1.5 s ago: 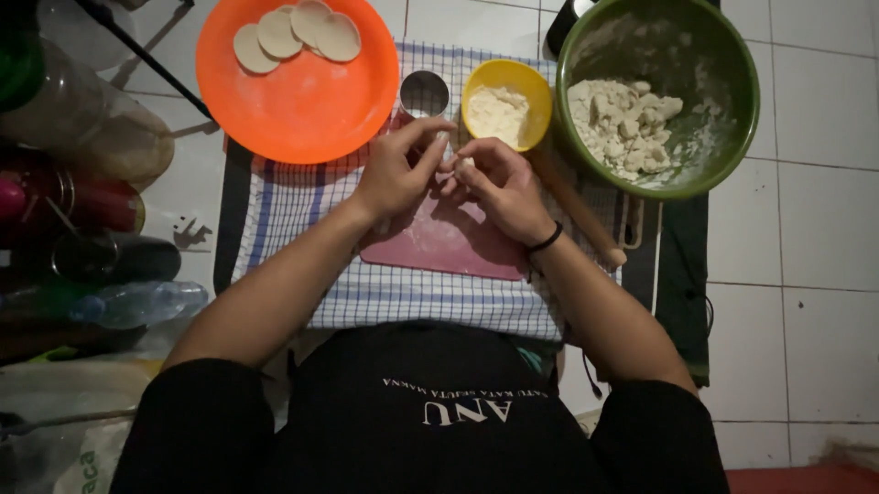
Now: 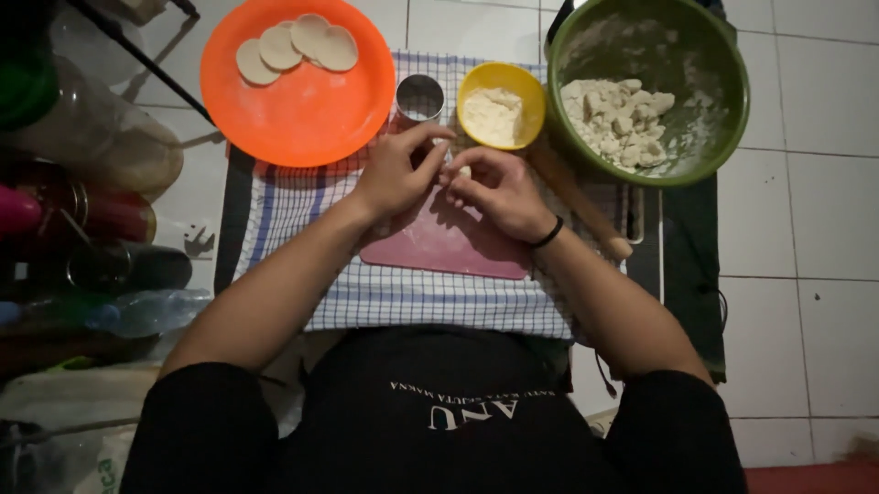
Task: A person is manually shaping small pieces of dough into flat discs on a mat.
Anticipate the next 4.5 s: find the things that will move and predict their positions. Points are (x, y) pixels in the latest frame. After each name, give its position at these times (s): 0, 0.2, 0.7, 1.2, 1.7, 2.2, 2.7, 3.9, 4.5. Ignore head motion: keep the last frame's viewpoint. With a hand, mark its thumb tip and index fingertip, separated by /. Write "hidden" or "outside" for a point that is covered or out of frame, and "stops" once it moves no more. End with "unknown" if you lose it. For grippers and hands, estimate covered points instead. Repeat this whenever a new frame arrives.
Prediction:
small piece of white dough: (464, 172) (465, 172) (450, 174) (453, 185) (446, 194) (445, 193) (445, 192) (445, 182) (450, 172)
right hand: (451, 181)/(446, 165) (451, 180)/(445, 172) (439, 194)/(431, 157) (444, 186)/(430, 188) (439, 214)/(429, 185) (444, 194)/(431, 205) (429, 220)/(426, 193) (432, 204)/(424, 177) (439, 182)/(425, 167)

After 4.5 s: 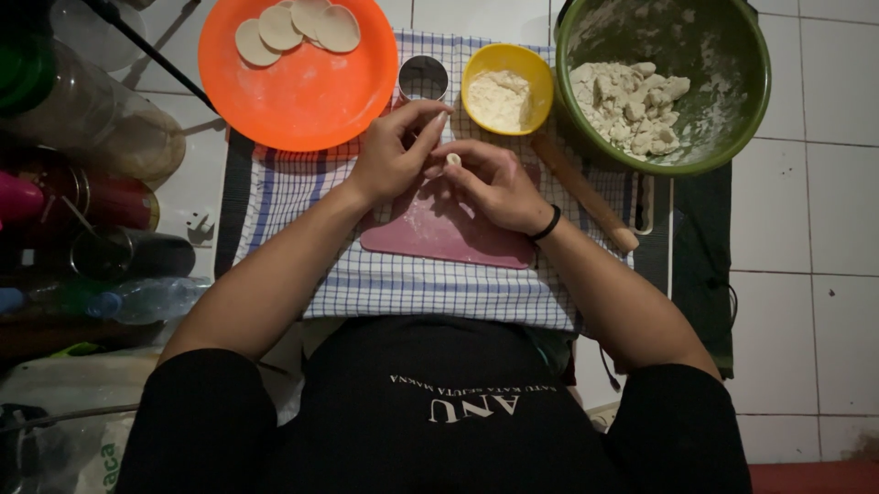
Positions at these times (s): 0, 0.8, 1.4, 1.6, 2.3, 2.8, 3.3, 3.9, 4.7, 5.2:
right hand: (442, 169)/(428, 154) (456, 155)/(435, 158) (449, 178)/(434, 164) (441, 183)/(425, 173) (442, 184)/(428, 170) (441, 174)/(428, 169) (442, 179)/(430, 158) (453, 155)/(437, 146) (456, 175)/(438, 141) (454, 174)/(438, 155)

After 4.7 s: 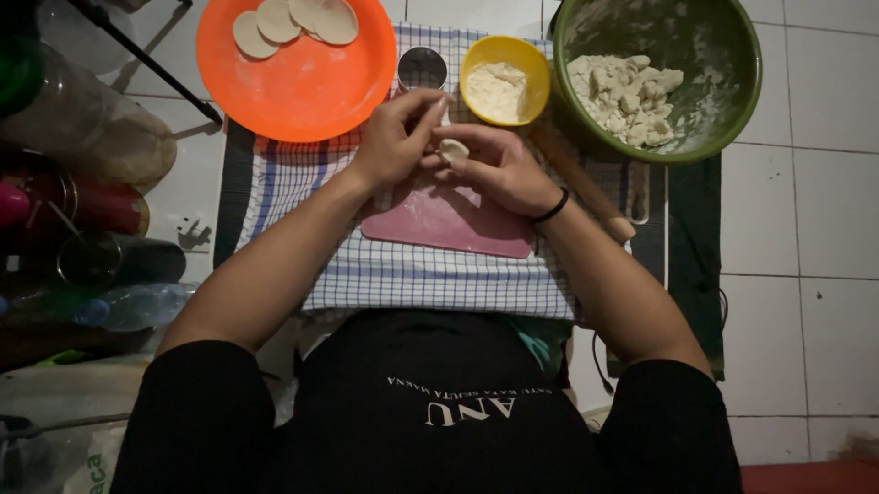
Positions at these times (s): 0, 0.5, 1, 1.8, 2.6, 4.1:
right hand: (454, 166)/(436, 133) (453, 164)/(436, 147) (449, 160)/(432, 158) (456, 152)/(433, 150) (454, 148)/(430, 138) (448, 171)/(431, 145)

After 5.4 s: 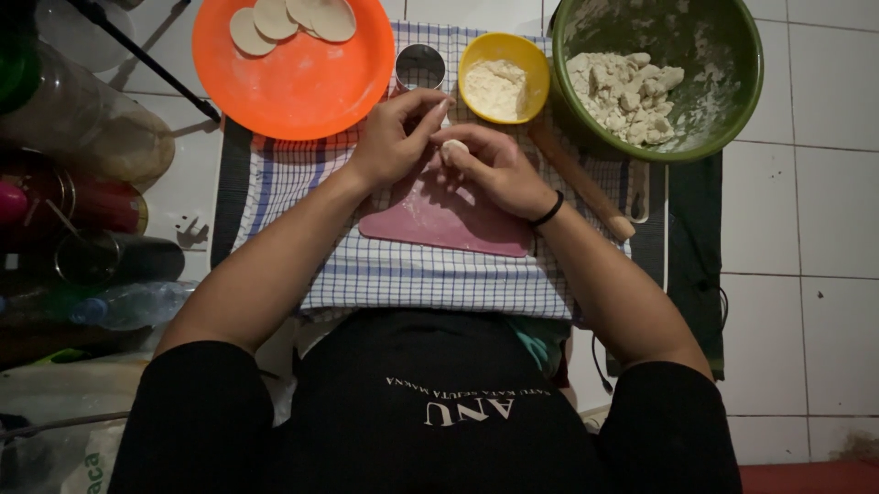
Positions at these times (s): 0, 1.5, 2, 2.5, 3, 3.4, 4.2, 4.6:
right hand: (452, 153)/(433, 139) (449, 166)/(434, 147) (445, 172)/(436, 151) (442, 176)/(432, 140) (445, 162)/(434, 161) (445, 173)/(432, 151) (445, 172)/(431, 151) (447, 172)/(436, 161)

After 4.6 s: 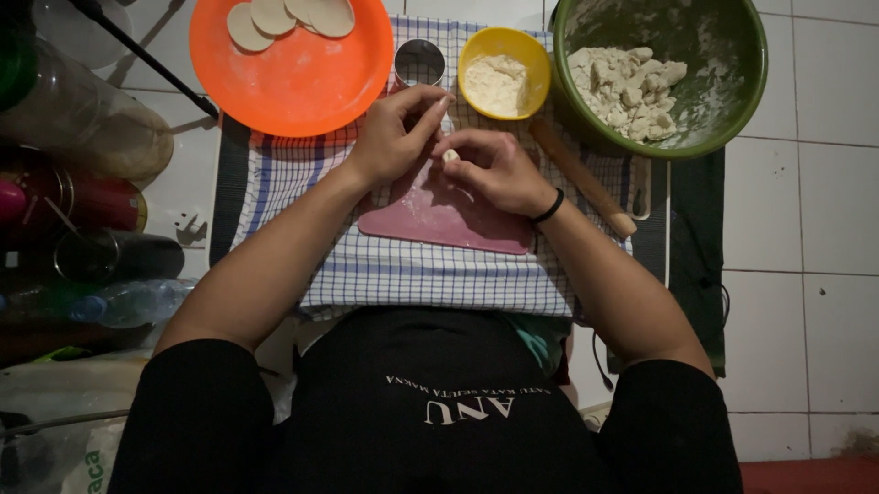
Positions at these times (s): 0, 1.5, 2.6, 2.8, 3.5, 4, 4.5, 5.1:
right hand: (449, 169)/(438, 158) (455, 148)/(436, 151) (446, 158)/(433, 154) (451, 154)/(430, 136) (449, 157)/(436, 134) (449, 158)/(437, 149) (445, 170)/(436, 167) (447, 166)/(432, 131)

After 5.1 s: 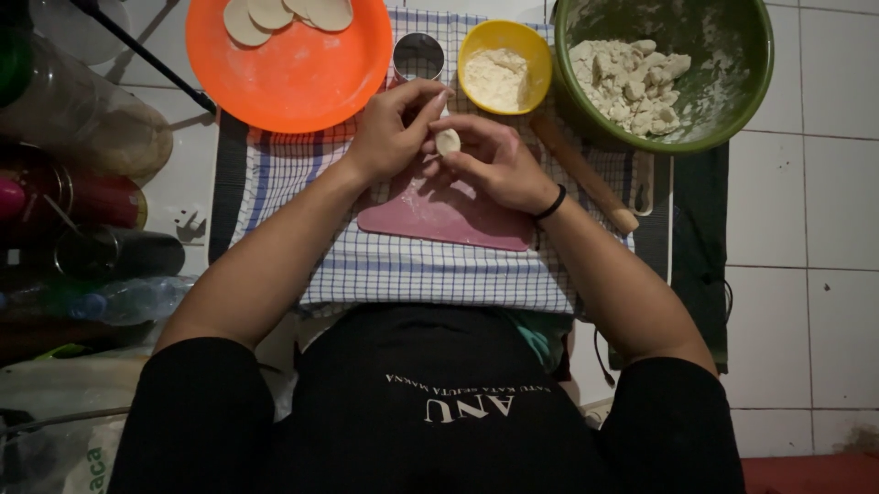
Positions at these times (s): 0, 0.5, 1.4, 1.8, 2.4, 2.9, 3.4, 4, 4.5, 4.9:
right hand: (446, 161)/(431, 126) (451, 147)/(443, 153) (447, 158)/(433, 146) (445, 162)/(442, 147) (446, 159)/(441, 145) (445, 172)/(438, 145) (445, 162)/(434, 151) (444, 165)/(436, 157) (444, 172)/(434, 129) (444, 177)/(436, 134)

